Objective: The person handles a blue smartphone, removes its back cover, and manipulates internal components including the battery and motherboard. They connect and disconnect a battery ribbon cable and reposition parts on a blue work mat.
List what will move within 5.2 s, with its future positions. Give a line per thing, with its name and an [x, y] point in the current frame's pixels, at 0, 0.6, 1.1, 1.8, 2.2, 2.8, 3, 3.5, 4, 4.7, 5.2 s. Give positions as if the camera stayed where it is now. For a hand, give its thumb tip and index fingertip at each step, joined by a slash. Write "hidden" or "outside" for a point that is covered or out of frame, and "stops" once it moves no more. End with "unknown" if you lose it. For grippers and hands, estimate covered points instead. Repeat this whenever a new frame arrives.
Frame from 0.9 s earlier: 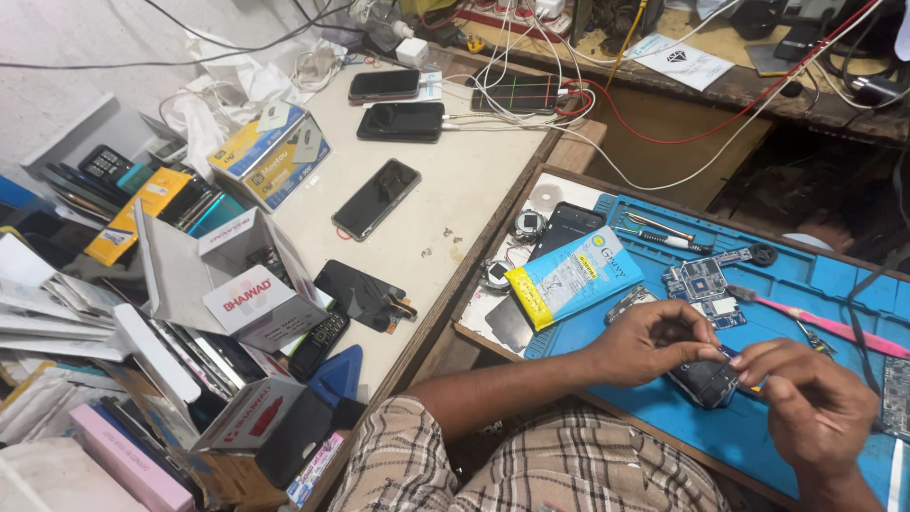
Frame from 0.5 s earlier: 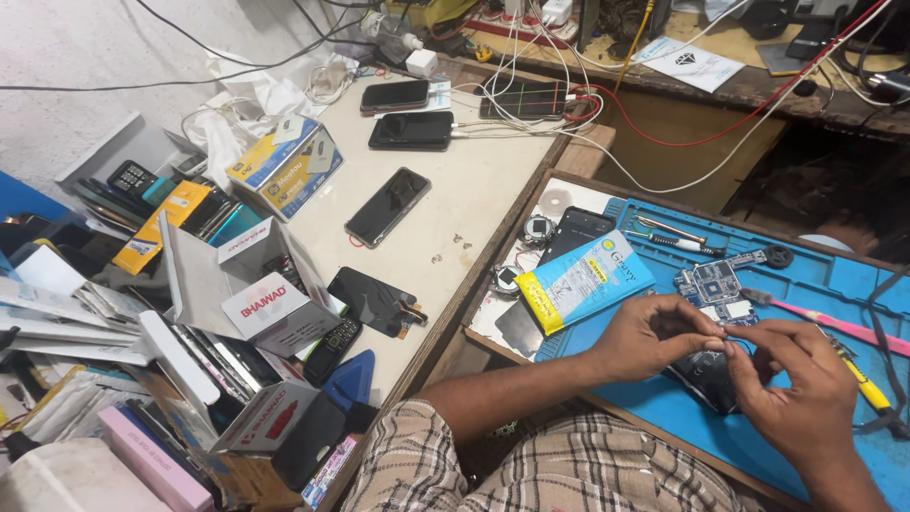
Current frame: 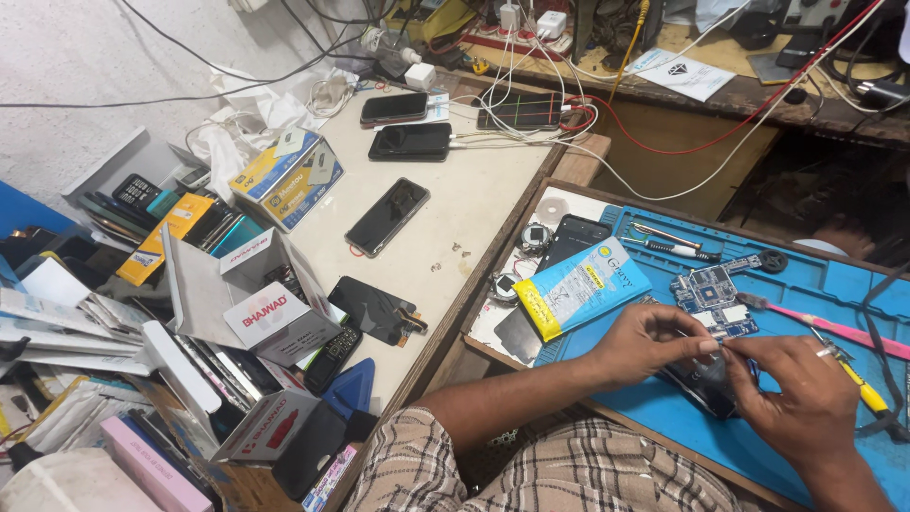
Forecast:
thin blue antenna cable: [721, 344] [719, 351] [754, 342] [723, 345] [725, 356] [738, 362] [742, 364] [754, 369] [754, 338] [759, 342] [758, 352]
left hand: [705, 346]/[707, 346] [690, 317]/[694, 320] [712, 340]/[722, 332] [717, 361]/[704, 351] [707, 354]/[692, 347] [722, 380]/[706, 377] [729, 386]/[713, 384] [730, 392]/[710, 385] [711, 344]/[709, 331] [701, 329]/[701, 317] [683, 306]/[702, 303]
right hand: [727, 353]/[734, 344] [749, 355]/[756, 355] [771, 360]/[787, 359] [730, 358]/[735, 350] [748, 365]/[737, 372] [785, 332]/[767, 367] [796, 327]/[776, 363] [848, 334]/[828, 365] [861, 358]/[833, 380] [841, 353]/[825, 374] [813, 352]/[808, 370]

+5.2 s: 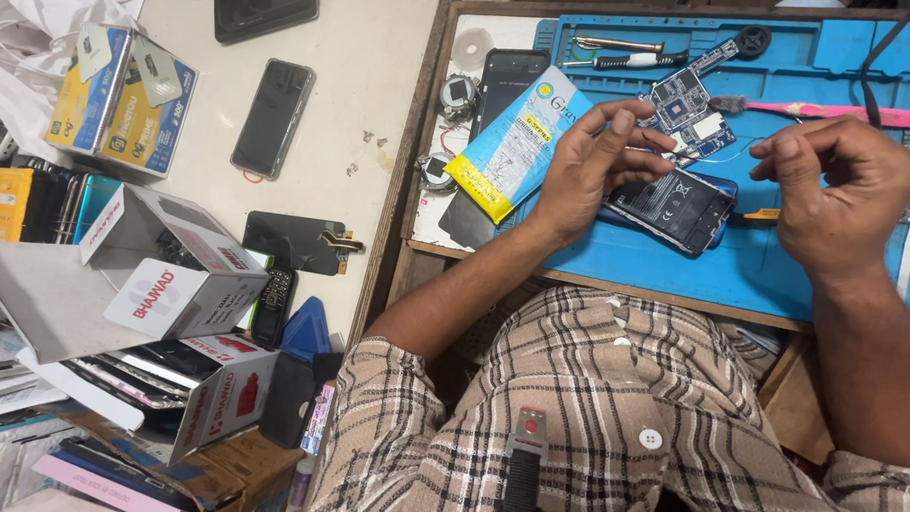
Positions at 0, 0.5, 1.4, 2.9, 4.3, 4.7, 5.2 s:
thin blue antenna cable: [721, 156] [712, 158] hidden [643, 160] [651, 159] [656, 155] [842, 35]
left hand: [628, 126]/[652, 113] [658, 155]/[672, 143] [663, 154]/[661, 140] [630, 124]/[644, 113] [639, 140]/[650, 144] [646, 133]/[653, 127] [645, 233]/[670, 160]
right hand: [786, 137]/[778, 160] [772, 136]/[754, 155] [701, 170]/[708, 153] [671, 172]/[674, 152] [671, 164]/[675, 145] [679, 158]/[683, 140] [890, 73]/[889, 67]

